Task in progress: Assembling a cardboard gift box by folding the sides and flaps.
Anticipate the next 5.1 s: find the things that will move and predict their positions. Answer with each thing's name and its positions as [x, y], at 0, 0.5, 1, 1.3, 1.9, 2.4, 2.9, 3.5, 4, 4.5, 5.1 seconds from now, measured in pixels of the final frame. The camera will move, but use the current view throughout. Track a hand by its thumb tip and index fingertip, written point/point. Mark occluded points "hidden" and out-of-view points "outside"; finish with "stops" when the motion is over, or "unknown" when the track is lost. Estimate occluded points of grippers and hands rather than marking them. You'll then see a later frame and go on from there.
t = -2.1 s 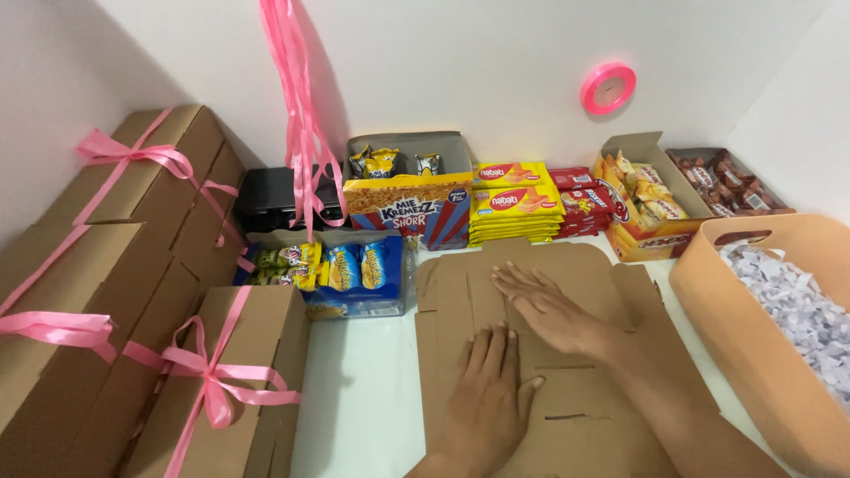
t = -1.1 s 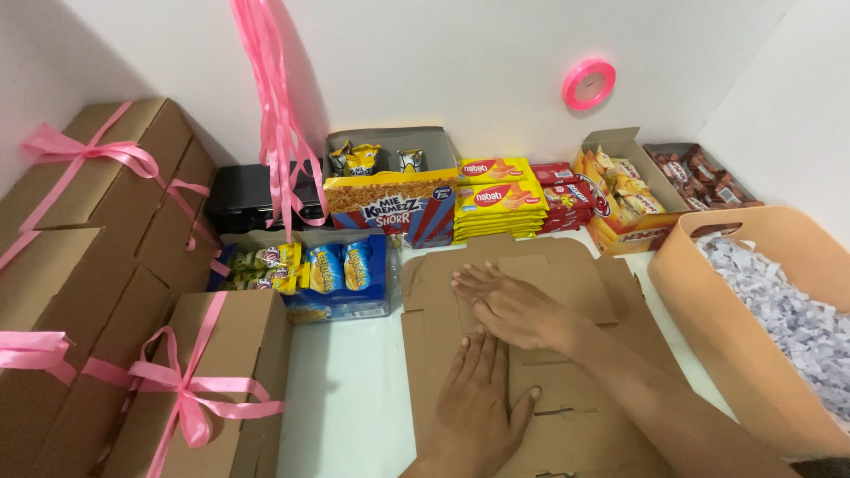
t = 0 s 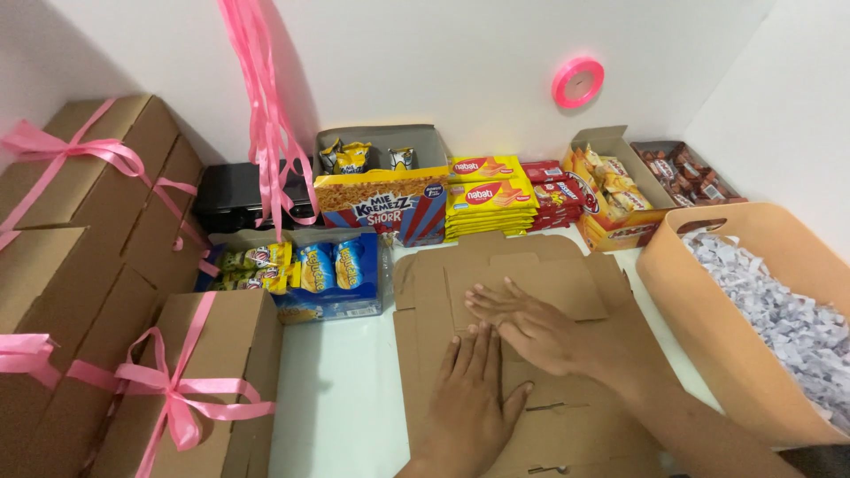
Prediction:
left hand: [529, 384]/[496, 331] [516, 380]/[470, 330] [513, 382]/[469, 331] [513, 384]/[468, 332] [515, 383]/[466, 332] stops
right hand: [496, 319]/[466, 305] [493, 299]/[463, 277] [504, 334]/[474, 311] [468, 298]/[450, 275] [474, 305]/[448, 285] [477, 335]/[447, 314] [482, 336]/[459, 301] [491, 324]/[463, 295] [466, 302]/[446, 276] [471, 307]/[449, 282] [474, 308]/[449, 286]

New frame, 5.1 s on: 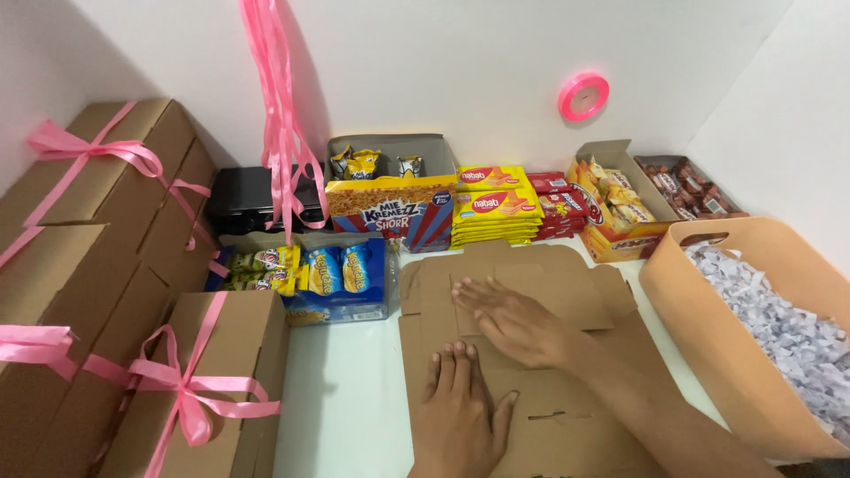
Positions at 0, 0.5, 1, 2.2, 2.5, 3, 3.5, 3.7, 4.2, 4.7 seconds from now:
left hand: [512, 394]/[470, 346] [511, 393]/[471, 346] [510, 394]/[470, 346] [514, 395]/[474, 355] [511, 392]/[474, 356] [512, 394]/[476, 360] stops
right hand: [479, 317]/[454, 294] [506, 342]/[476, 316] [500, 329]/[469, 307] [478, 317]/[452, 296] [475, 326]/[452, 300] [477, 310]/[458, 282] [487, 334]/[460, 312] [472, 309]/[455, 283] [483, 337]/[457, 315] [501, 351]/[471, 321]

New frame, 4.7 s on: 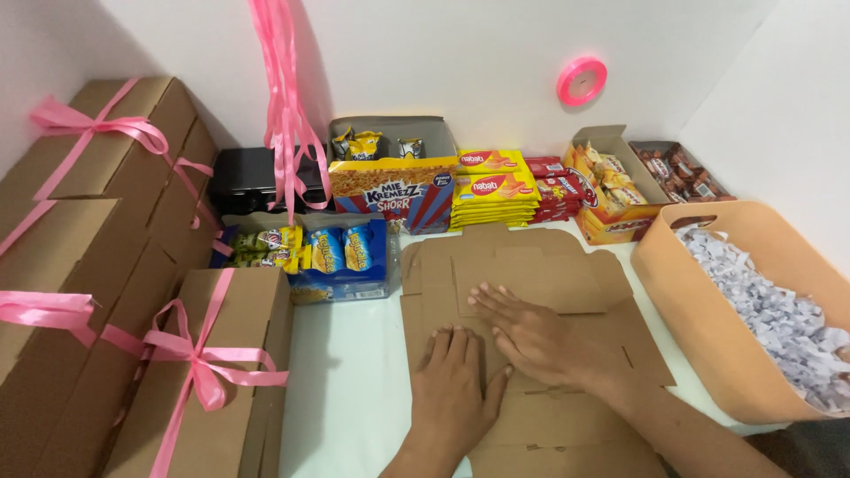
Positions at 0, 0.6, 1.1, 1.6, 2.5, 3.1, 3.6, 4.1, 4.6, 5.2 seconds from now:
left hand: [508, 367]/[477, 338] [507, 367]/[476, 340] [506, 366]/[473, 336] [514, 376]/[476, 335] [469, 296]/[466, 251] [450, 294]/[472, 259] [445, 293]/[480, 251] [475, 279]/[473, 272] [477, 280]/[468, 260] [476, 283]/[471, 269]
right hand: [497, 328]/[468, 299] [492, 306]/[468, 278] [465, 294]/[447, 266] [484, 332]/[455, 315] [585, 292]/[581, 252] [574, 278]/[566, 257] [544, 230]/[535, 231] [530, 244]/[532, 252] [523, 256]/[522, 248] [499, 260]/[524, 260]

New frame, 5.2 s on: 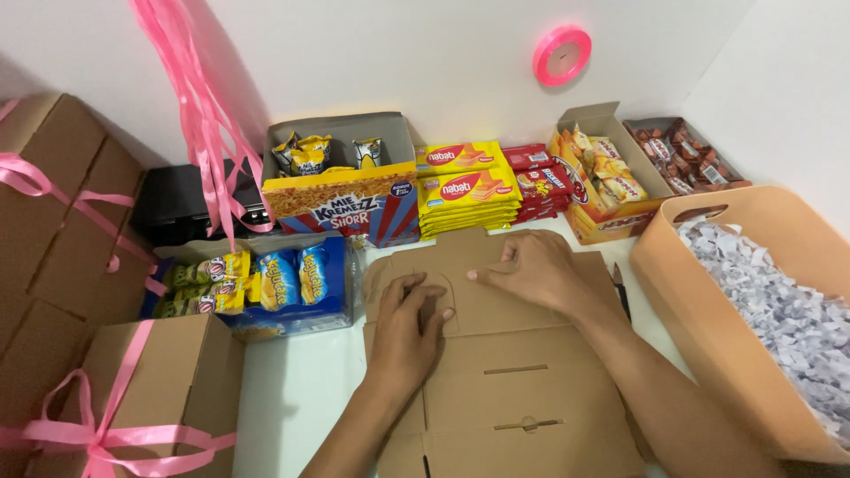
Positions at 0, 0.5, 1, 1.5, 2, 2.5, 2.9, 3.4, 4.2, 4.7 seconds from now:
flat brown cardboard box blank: [511, 366] [516, 368] [519, 363] [508, 364] [490, 348] [488, 341] [486, 331] [488, 330] [497, 349] [497, 353]
left hand: [447, 309]/[441, 292] [439, 294]/[413, 263] [438, 295]/[418, 267] [422, 270]/[407, 255] [394, 248]/[386, 232] [392, 243]/[379, 229] [392, 238]/[376, 218] [418, 250]/[412, 241] [440, 315]/[449, 312] [439, 315]/[447, 305]
right hand: [474, 277]/[505, 272] [576, 192]/[561, 234] [572, 244]/[566, 229] [548, 278]/[540, 261] [511, 235]/[532, 234] [518, 234]/[531, 221] [513, 231]/[533, 206] [567, 268]/[572, 251] [543, 436]/[520, 382] [545, 432]/[525, 374]

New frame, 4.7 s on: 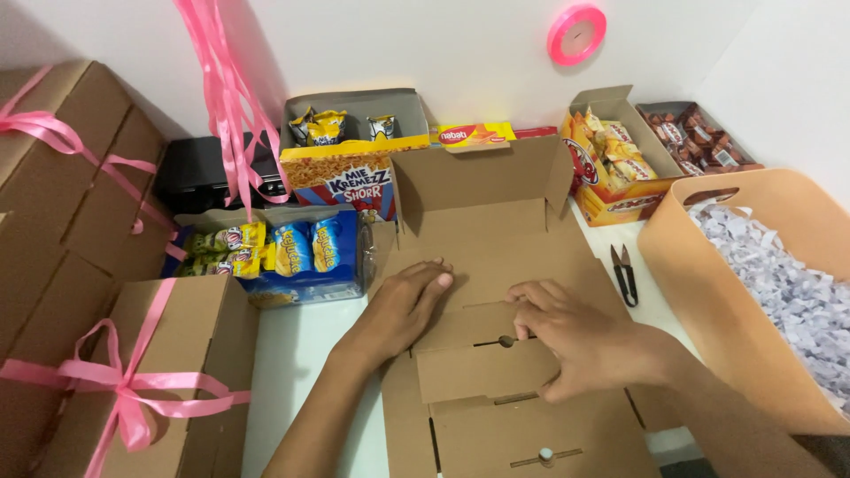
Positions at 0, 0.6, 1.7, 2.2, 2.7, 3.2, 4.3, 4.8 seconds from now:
left hand: [446, 280]/[454, 275] [404, 257]/[452, 276] [434, 278]/[405, 259] [435, 279]/[410, 258] [417, 271]/[420, 265] [413, 270]/[411, 272] stops
right hand: [547, 399]/[529, 343] [580, 297]/[603, 292] [543, 259]/[560, 234] [540, 260]/[550, 234] [434, 345]/[469, 281] [486, 321]/[511, 273] [515, 325]/[536, 266] [407, 358]/[434, 285]

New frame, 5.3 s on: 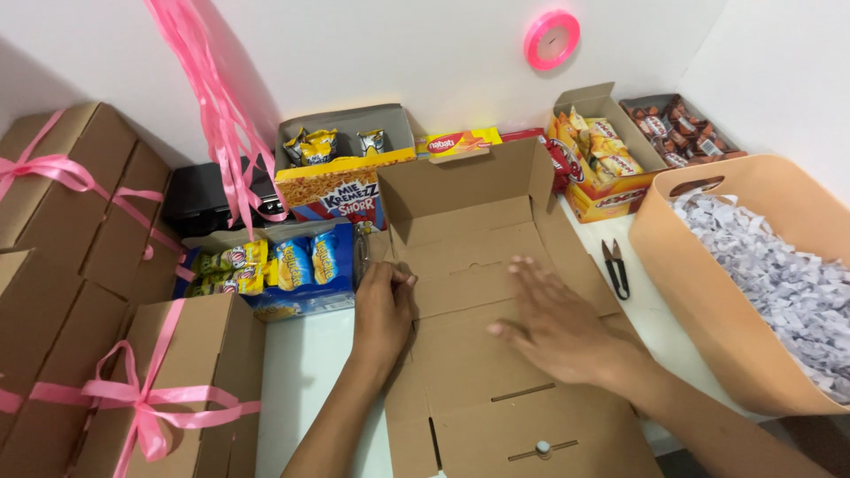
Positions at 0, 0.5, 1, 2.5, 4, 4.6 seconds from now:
right hand: [489, 316]/[512, 274] [438, 333]/[471, 282] [433, 342]/[448, 284] [484, 315]/[516, 270] [413, 352]/[426, 297] [432, 334]/[457, 281]

